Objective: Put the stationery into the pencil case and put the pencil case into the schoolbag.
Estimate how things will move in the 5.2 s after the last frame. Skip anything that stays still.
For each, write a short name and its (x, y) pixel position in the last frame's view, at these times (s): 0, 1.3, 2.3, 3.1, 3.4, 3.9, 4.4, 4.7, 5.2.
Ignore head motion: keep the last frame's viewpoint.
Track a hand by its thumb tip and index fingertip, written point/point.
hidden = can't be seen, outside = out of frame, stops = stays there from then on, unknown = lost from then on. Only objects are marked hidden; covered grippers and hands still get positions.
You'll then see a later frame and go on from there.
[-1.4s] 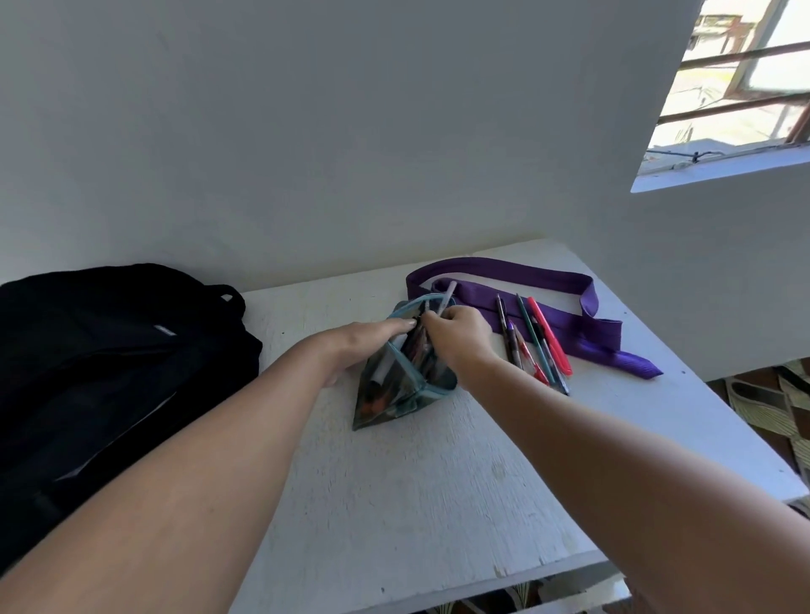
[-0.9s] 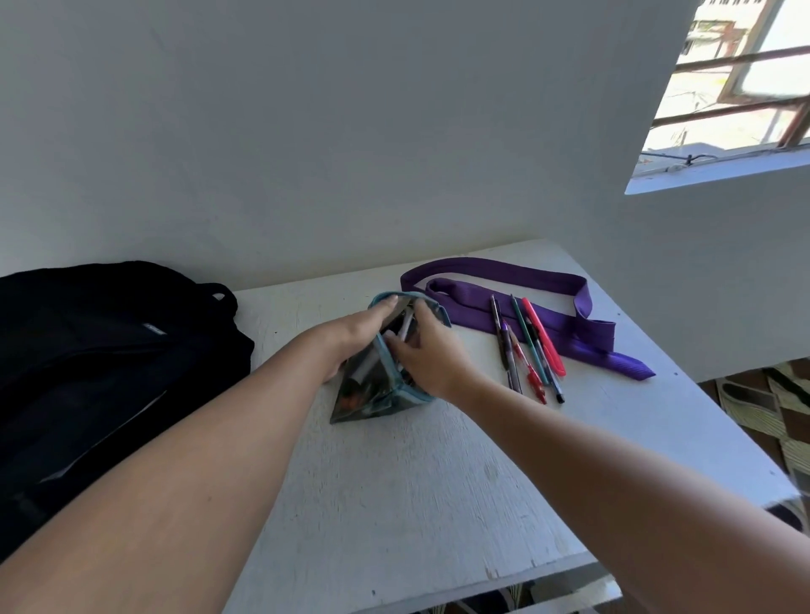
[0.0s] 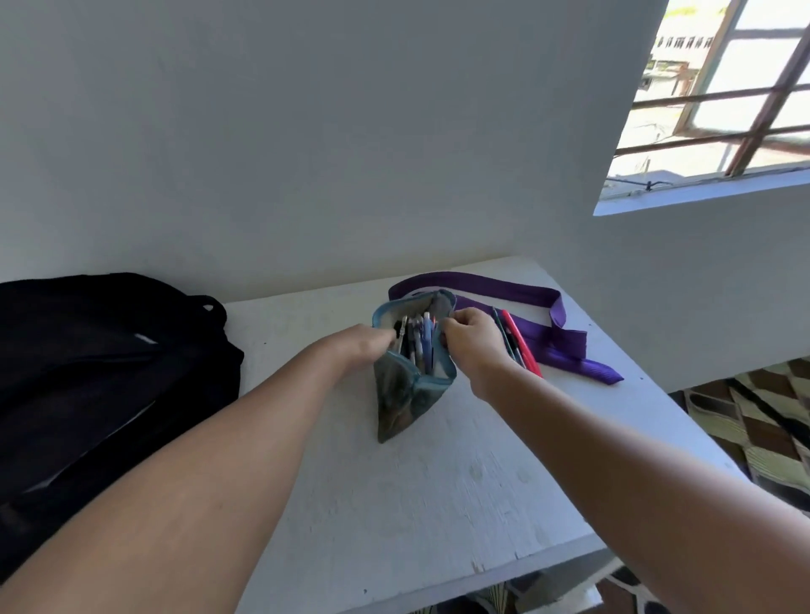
clear pencil case with teal zipper: (413, 365) (424, 373) (414, 387) (421, 381) (426, 376) (428, 376) (429, 377) (421, 383) (415, 382)
bunch of black and purple pens: (496, 323) hidden (419, 279) (458, 351) hidden hidden hidden hidden hidden
bunch of green and red pens: (509, 339) (509, 339) (509, 339) (509, 339) (507, 342) (504, 346) (489, 305) (445, 312) (424, 358)
left hand: (393, 336)/(379, 344) (401, 343)/(375, 350) (408, 323)/(381, 345) (414, 361)/(394, 359) (431, 330)/(391, 340) (431, 339)/(380, 352) (431, 340)/(389, 352) (424, 325)/(395, 345) (409, 351)/(401, 374)
right hand: (447, 323)/(438, 328) (476, 314)/(487, 312) (408, 300)/(407, 297) (449, 343)/(427, 330) (472, 340)/(449, 325) (494, 336)/(510, 344) (494, 320)/(493, 331) (430, 322)/(431, 321) (434, 353)/(413, 332)

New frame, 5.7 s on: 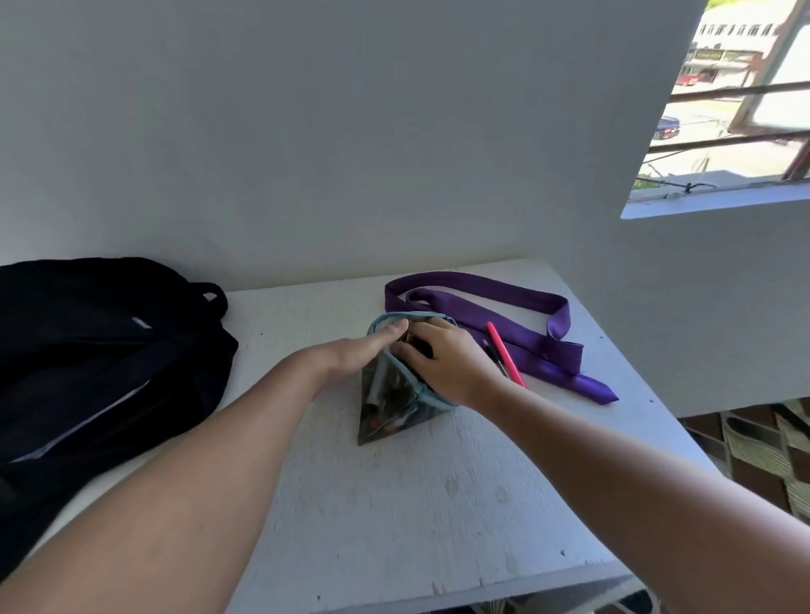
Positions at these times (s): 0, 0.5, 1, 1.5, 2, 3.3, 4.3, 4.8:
clear pencil case with teal zipper: (399, 384) (410, 375) (411, 376) (413, 369) (381, 365) (350, 355) (342, 371) (373, 361)
pink highlighter bunched with a dark pen: (505, 354) (504, 357) (470, 310) (431, 361) (396, 354) (314, 362) hidden hidden
left hand: (411, 319)/(379, 344) (410, 329)/(361, 351) (409, 338)/(371, 361) (448, 402)/(427, 379) (362, 397)/(356, 396) (289, 376)/(288, 372) (318, 377)/(302, 356) (374, 392)/(367, 330)
right hand: (399, 341)/(398, 333) (494, 359)/(517, 364) (454, 307)/(467, 322) (426, 348)/(416, 328) (415, 349)/(382, 316) (285, 365)/(292, 365) (367, 342)/(376, 363) (401, 338)/(407, 351)

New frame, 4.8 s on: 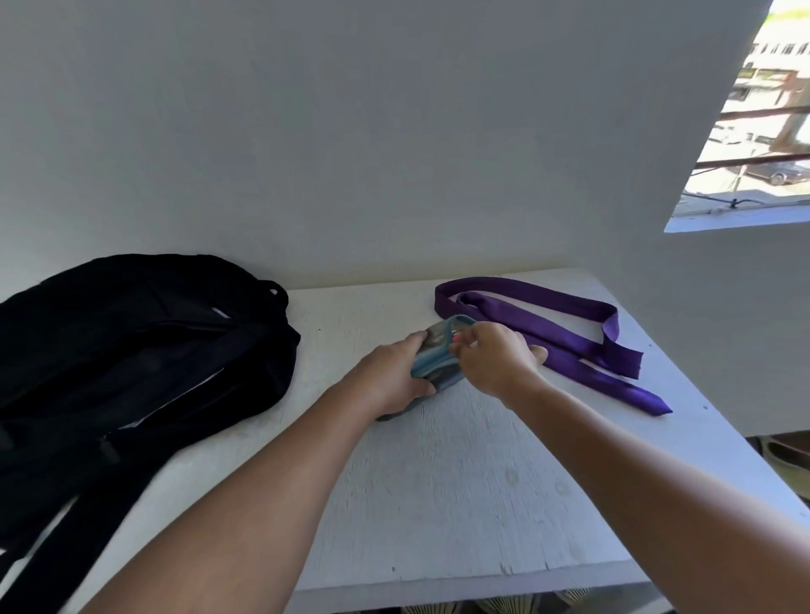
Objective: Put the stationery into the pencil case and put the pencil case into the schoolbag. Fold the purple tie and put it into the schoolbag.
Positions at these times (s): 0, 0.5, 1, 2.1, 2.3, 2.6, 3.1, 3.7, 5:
clear pencil case with teal zipper: (433, 357) (412, 334) (271, 342) (126, 325) (111, 323) (126, 302) hidden hidden hidden
purple tie: (551, 332) (551, 332) (551, 332) (551, 332) (551, 332) (551, 332) (551, 332) (551, 332) (499, 320)
black backpack: (137, 367) (137, 367) (137, 367) (100, 376) (107, 370) (125, 364) (122, 358) (68, 358) (185, 346)
left hand: (435, 385)/(426, 328) (401, 368)/(388, 308) (240, 400)/(236, 311) (58, 297)/(50, 310) (53, 293)/(52, 305) (47, 289)/(52, 300) (41, 286)/(46, 297) (248, 291)/(243, 286) (446, 365)/(423, 358)
right hand: (460, 336)/(464, 349) (443, 325)/(459, 319) (261, 346)/(261, 350) (90, 323)/(117, 331) (80, 331)/(155, 323) (65, 356)/(51, 343) (54, 356)/(50, 336) (280, 320)/(280, 314) (465, 351)/(465, 349)

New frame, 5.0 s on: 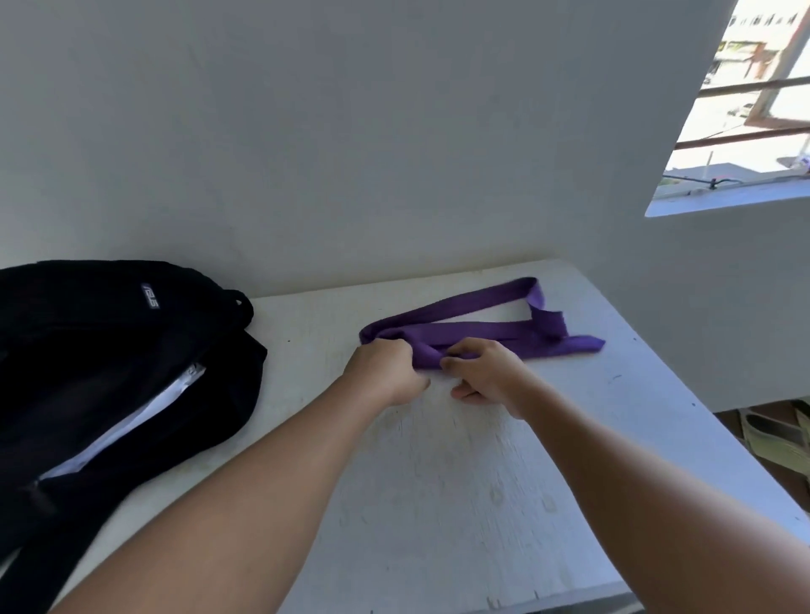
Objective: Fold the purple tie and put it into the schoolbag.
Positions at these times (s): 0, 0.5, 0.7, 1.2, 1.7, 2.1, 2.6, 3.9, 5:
purple tie: (475, 332) (456, 335) (433, 351) (403, 353) (414, 339) (414, 346) (391, 353) (416, 350) (389, 333)
left hand: (424, 374)/(400, 367) (418, 375)/(405, 350) (418, 375)/(401, 378) (327, 324)/(299, 323) (426, 365)/(419, 349) (410, 353)/(410, 359) (419, 306)/(401, 311) (419, 291)/(445, 300) (376, 272)/(399, 269)
right hand: (444, 359)/(443, 356) (449, 367)/(449, 355) (448, 368)/(453, 353) (445, 374)/(456, 346) (444, 378)/(462, 344) (508, 332)/(527, 310) (498, 345)/(512, 339) (421, 295)/(423, 311) (369, 300)/(369, 306)

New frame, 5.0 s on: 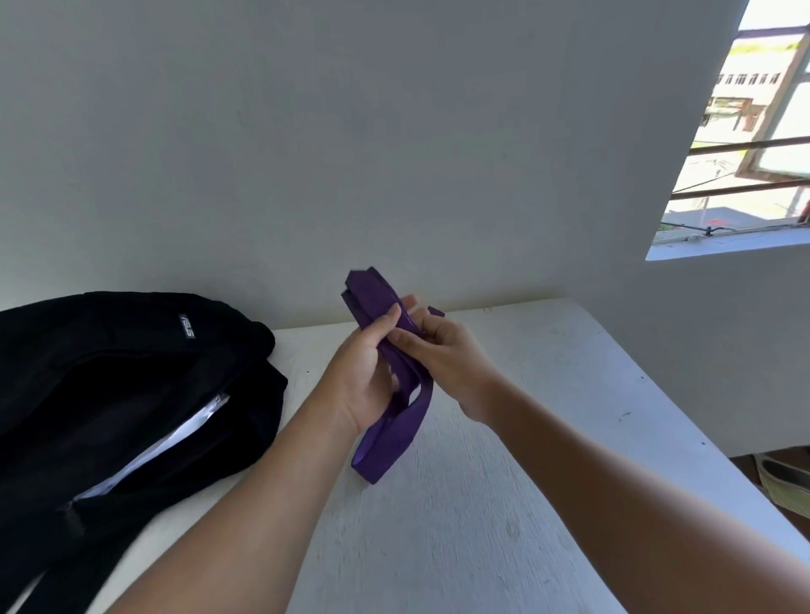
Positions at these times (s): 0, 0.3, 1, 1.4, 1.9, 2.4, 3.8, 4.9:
purple tie: (399, 367) (375, 347) (373, 361) (368, 348) (366, 330) (365, 330) (434, 365) (425, 354)
left hand: (400, 309)/(420, 307) (325, 284)/(339, 282) (357, 328)/(395, 328) (322, 292)/(350, 294) (327, 274)/(332, 280) (296, 268)/(313, 273) (442, 335)/(449, 332) (412, 327)/(414, 322)
right hand: (393, 334)/(391, 340) (366, 349)/(389, 365) (371, 368)/(386, 371) (398, 356)/(409, 371) (420, 373)/(428, 385) (447, 374)/(473, 395) (450, 365)/(454, 380) (459, 362)/(466, 362)

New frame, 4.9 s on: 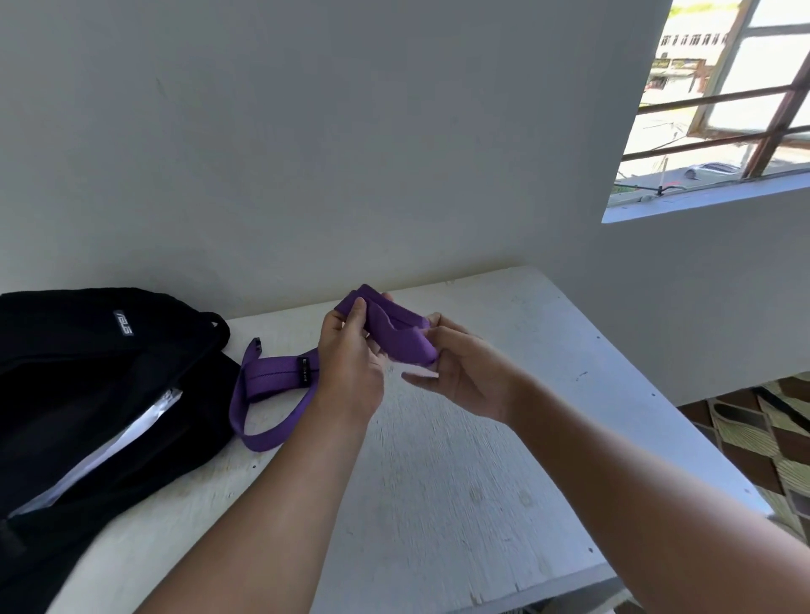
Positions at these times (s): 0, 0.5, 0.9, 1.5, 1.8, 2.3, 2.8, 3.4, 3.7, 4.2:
purple tie: (380, 332) (383, 329) (375, 327) (365, 325) (369, 332) (378, 344) (364, 359) (390, 366) (402, 342) (393, 322)
left hand: (366, 305)/(368, 299) (358, 301)/(358, 298) (349, 295)/(351, 294) (339, 298)/(340, 293) (337, 300)/(339, 294) (360, 309)/(403, 320) (382, 362)/(315, 372) (395, 342)/(402, 327) (425, 345)/(436, 323) (415, 317)/(427, 292)
right hand: (414, 337)/(421, 336) (440, 324)/(429, 329) (425, 352)/(424, 339) (421, 352)/(409, 342) (427, 343)/(419, 336) (423, 322)/(415, 319) (437, 311)/(435, 319) (426, 334)/(421, 333) (420, 296)/(411, 292) (402, 293)/(410, 288)

